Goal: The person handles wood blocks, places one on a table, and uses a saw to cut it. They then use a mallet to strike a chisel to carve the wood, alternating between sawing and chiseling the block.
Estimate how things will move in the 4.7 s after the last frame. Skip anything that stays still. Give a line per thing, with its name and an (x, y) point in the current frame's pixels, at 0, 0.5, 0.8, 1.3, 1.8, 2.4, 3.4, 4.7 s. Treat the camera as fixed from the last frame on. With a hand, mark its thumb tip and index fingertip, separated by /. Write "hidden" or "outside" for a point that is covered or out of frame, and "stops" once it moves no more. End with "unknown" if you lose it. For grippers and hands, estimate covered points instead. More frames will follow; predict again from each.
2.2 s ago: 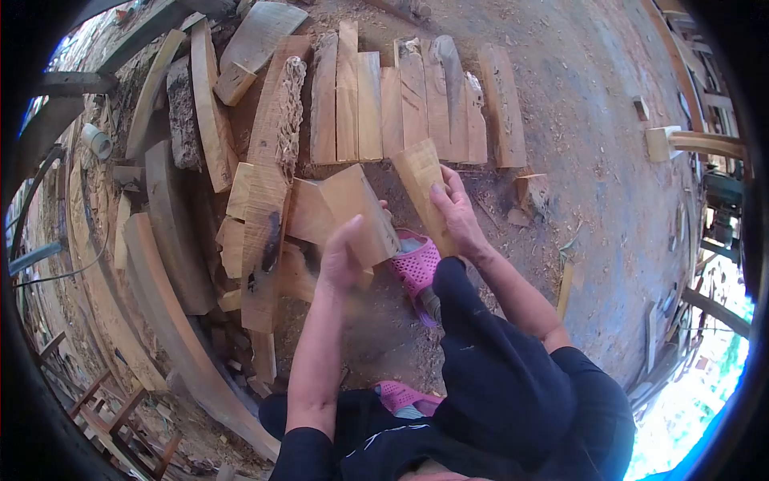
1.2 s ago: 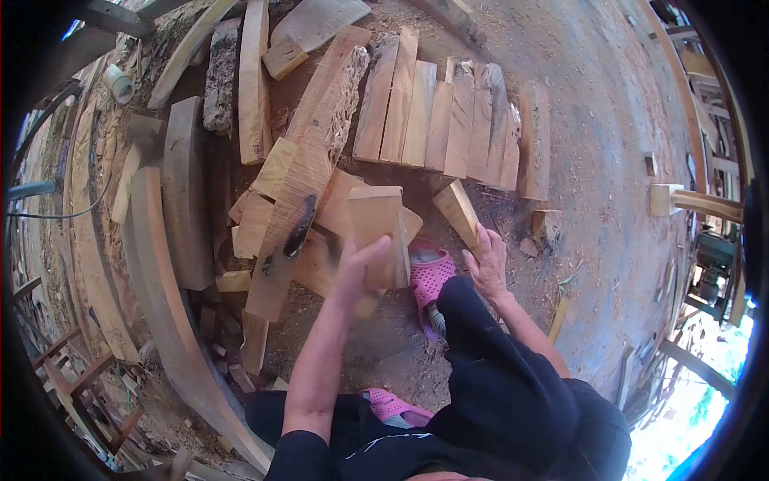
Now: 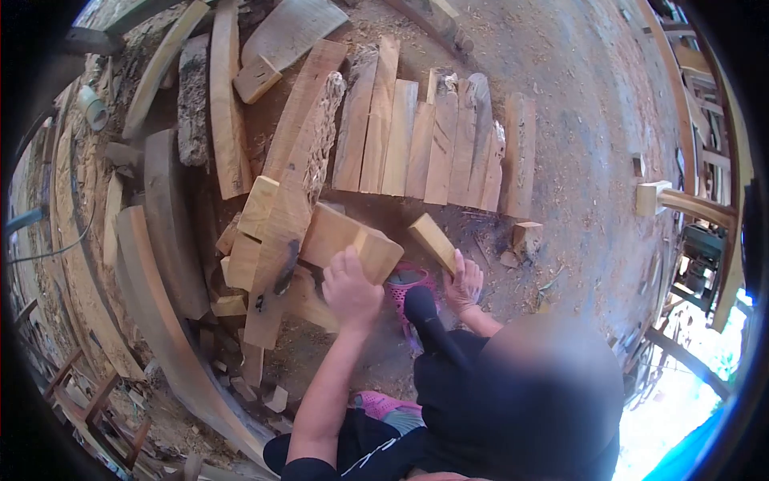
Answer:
small rectangular wood block: (374, 256) (383, 254) (323, 300) outside outside (672, 395) (679, 409) (713, 326)
left hand: (371, 279)/(351, 248) (376, 274)/(362, 243) (331, 308)/(312, 283) outside/(302, 455) outside (662, 418)/(672, 389) (682, 409)/(676, 405) (717, 324)/(713, 321)
right hand: (445, 272)/(458, 249) (464, 281)/(480, 248) (506, 386)/(504, 383) unknown

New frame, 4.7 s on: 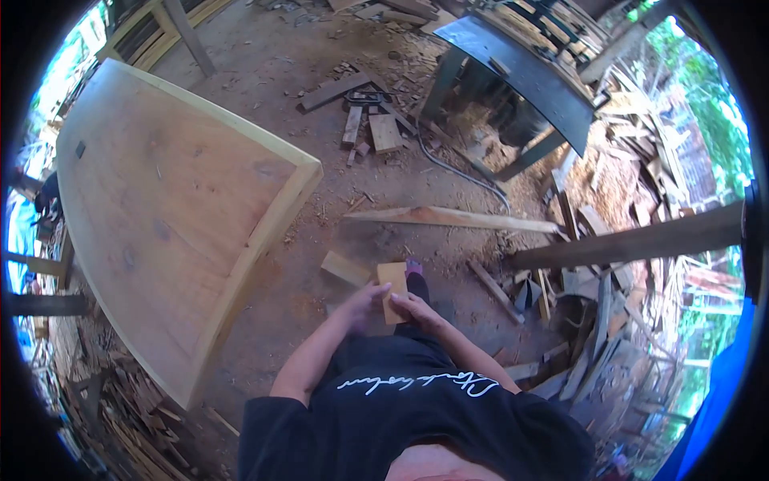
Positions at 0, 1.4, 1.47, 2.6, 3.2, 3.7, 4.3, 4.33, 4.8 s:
small rectangular wood block: (393, 292) (384, 240) (383, 238) (412, 251) (408, 249) (371, 281) (309, 366) (308, 370) (276, 419)
wide pale wood board: (346, 268) (346, 268) (346, 268) (364, 255) (386, 276) (353, 305) (304, 401) (304, 410) (310, 448)
left hand: (389, 285)/(390, 282) (353, 267)/(353, 277) (354, 264)/(352, 277) (355, 258)/(363, 258) (381, 280)/(386, 278) (356, 312)/(356, 306) (315, 410)/(310, 398) (314, 417)/(308, 404) (304, 456)/(306, 444)
right hand: (394, 296)/(389, 297) (383, 240)/(386, 244) (382, 239)/(385, 242) (410, 252)/(412, 256) (405, 255)/(410, 253) (372, 293)/(386, 280) (313, 381)/(323, 356) (311, 385)/(321, 360) (273, 424)/(280, 416)

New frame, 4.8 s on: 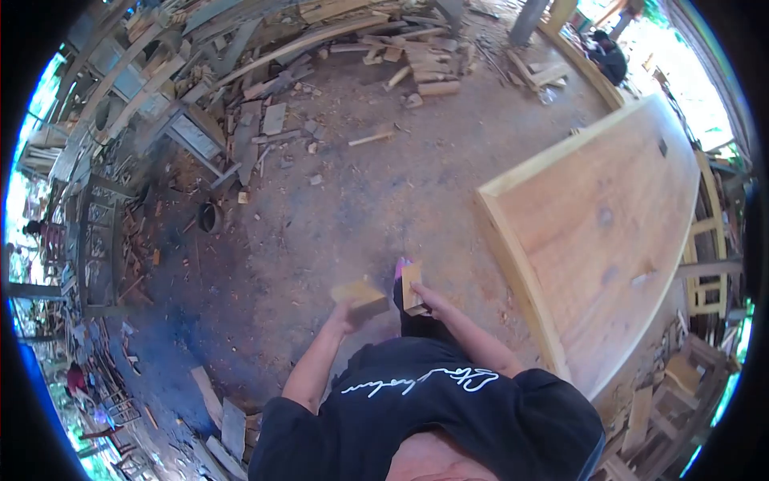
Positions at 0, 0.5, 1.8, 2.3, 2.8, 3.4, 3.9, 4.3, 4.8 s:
small rectangular wood block: (412, 286) (405, 197) (408, 80) (383, 70) (364, 83) (361, 79) (359, 81) (363, 77) (367, 76)
wide pale wood board: (359, 299) (320, 230) (308, 98) (341, 75) (357, 90) (365, 86) (364, 82) stops
left hand: (357, 293)/(366, 297) (314, 221)/(322, 229) (311, 90)/(313, 99) (344, 71)/(337, 78) (359, 89)/(351, 94) (365, 83)/(357, 90) (363, 79)/(357, 84) (372, 81)/(371, 71) (370, 87)/(372, 79)
right hand: (411, 283)/(409, 289) (403, 192)/(406, 205) (404, 74)/(409, 86) (380, 68)/(386, 73) (361, 80)/(363, 86) (360, 76)/(360, 82) (357, 77)/(359, 84) (361, 74)/(362, 80) (364, 72)/(366, 79)

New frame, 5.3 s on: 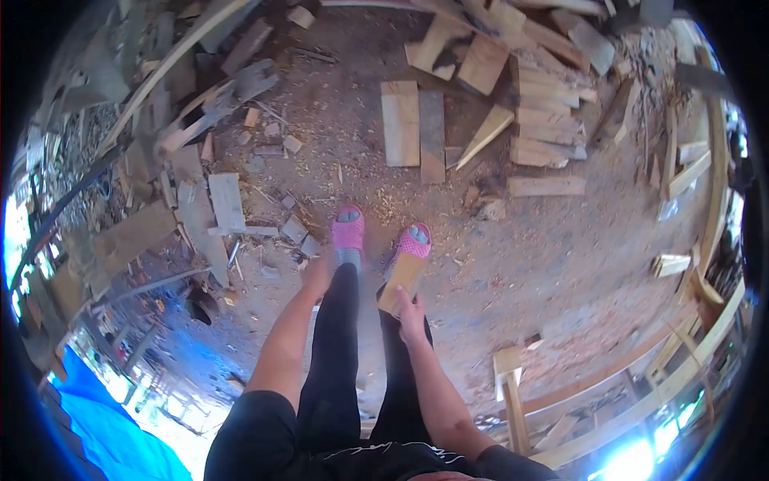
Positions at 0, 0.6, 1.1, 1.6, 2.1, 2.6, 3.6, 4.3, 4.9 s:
small rectangular wood block: (401, 283) (487, 329) (452, 395) (417, 406) (316, 385) (330, 405) (231, 392) (205, 381) (206, 438)
left hand: (327, 268)/(326, 266) (357, 356)/(353, 340) (336, 427)/(331, 417) (319, 435)/(315, 424) (287, 438)/(282, 427) (282, 436)/(280, 427) (237, 432)/(237, 425) (263, 443)/(265, 438) (294, 440)/(296, 437)
right hand: (401, 287)/(402, 286) (482, 339)/(500, 330) (451, 403)/(472, 378) (412, 416)/(423, 392) (323, 401)/(324, 371) (332, 415)/(329, 391) (238, 404)/(238, 388) (212, 392)/(209, 375) (208, 440)/(202, 435)

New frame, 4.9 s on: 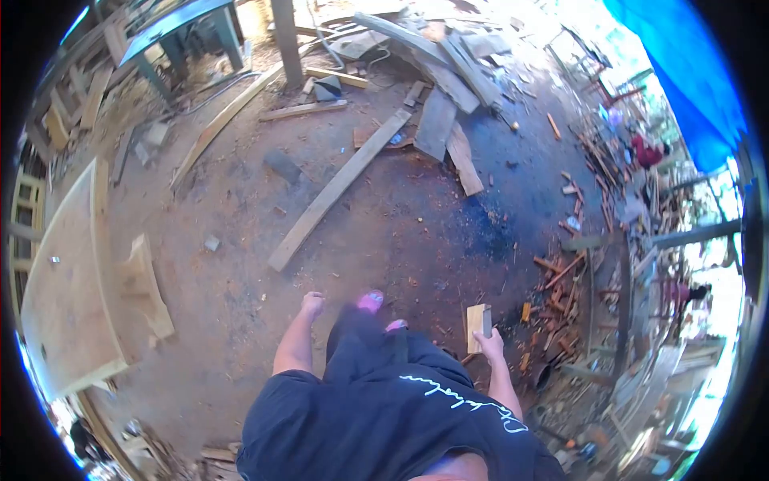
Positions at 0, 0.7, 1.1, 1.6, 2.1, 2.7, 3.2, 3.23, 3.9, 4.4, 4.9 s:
small rectangular wood block: (478, 327) (453, 274) (516, 311) (532, 253) (593, 170) (612, 170) (625, 158) (626, 157) (640, 163) (643, 171) (651, 170)
left hand: (323, 301)/(322, 296) (328, 301)/(327, 297) (398, 243)/(396, 239) (431, 213)/(432, 214) (542, 144)/(539, 146) (615, 163)/(611, 169) (629, 153)/(625, 162) (630, 152)/(626, 162) (643, 158)/(639, 167) (647, 168)/(644, 174) (653, 169)/(651, 172)
right hand: (473, 335)/(482, 335) (457, 279)/(468, 276) (513, 314)/(516, 318) (537, 256)/(534, 262) (601, 175)/(591, 174) (619, 171)/(608, 173) (629, 160)/(621, 159) (630, 158)/(622, 157) (643, 166)/(637, 163) (645, 174)/(639, 170) (652, 170)/(648, 168)

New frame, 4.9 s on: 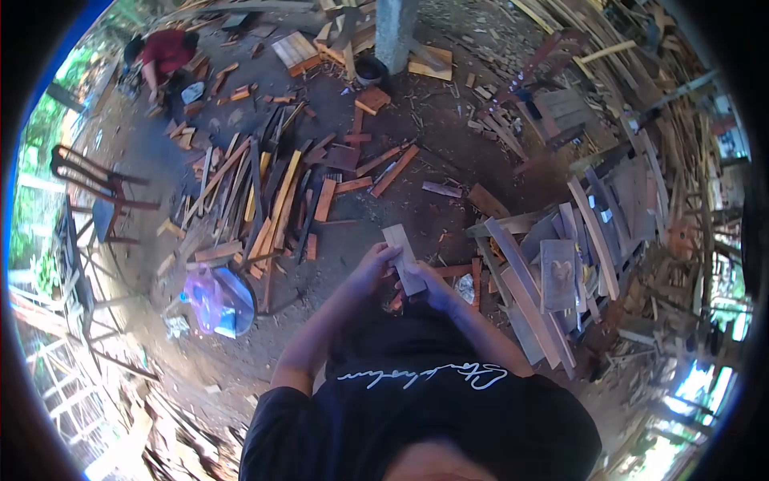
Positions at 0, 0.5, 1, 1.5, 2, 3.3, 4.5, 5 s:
small rectangular wood block: (404, 259) (441, 187) (507, 142) (530, 120) (557, 128) (605, 142) (577, 146) (598, 172)
wood block with carved heart: (558, 275) (558, 275) (558, 275) (558, 275) (558, 275) (558, 275) (558, 275) (556, 298)
left hand: (400, 249)/(404, 247) (436, 176)/(435, 182) (507, 132)/(503, 139) (534, 114)/(528, 124) (571, 119)/(563, 134) (617, 148)/(604, 155) (593, 157)/(573, 160) (613, 180)/(594, 187)
right hand: (414, 264)/(401, 271) (447, 191)/(431, 198) (516, 139)/(501, 149) (539, 115)/(523, 126) (559, 125)/(548, 132) (612, 137)/(597, 143) (552, 225)/(544, 224) (543, 282)/(542, 282)

